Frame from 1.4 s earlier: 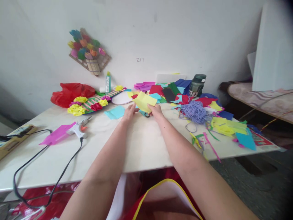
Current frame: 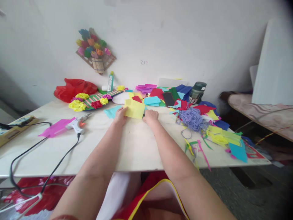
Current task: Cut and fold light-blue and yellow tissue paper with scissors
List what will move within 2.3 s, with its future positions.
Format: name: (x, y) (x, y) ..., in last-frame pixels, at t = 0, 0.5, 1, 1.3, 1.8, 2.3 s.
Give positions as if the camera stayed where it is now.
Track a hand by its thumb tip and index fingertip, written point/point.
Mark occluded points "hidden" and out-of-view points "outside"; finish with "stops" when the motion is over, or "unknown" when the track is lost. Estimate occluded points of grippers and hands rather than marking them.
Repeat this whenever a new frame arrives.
yellow tissue paper sheet: (135, 109) (133, 114) (131, 117) (136, 121) (136, 124) (139, 125)
dark-handled scissors: (145, 112) (149, 105) (156, 108) (159, 111) stops
left hand: (129, 107)/(128, 107) (128, 108)/(128, 107) (131, 111)/(130, 112) (131, 115)/(130, 116) (133, 114)/(133, 112) (143, 119)/(141, 113)
right hand: (145, 118)/(146, 115) (151, 111)/(151, 108) (153, 110)/(153, 110) (147, 114)/(149, 113) (151, 113)/(151, 112) (150, 113)/(151, 114)

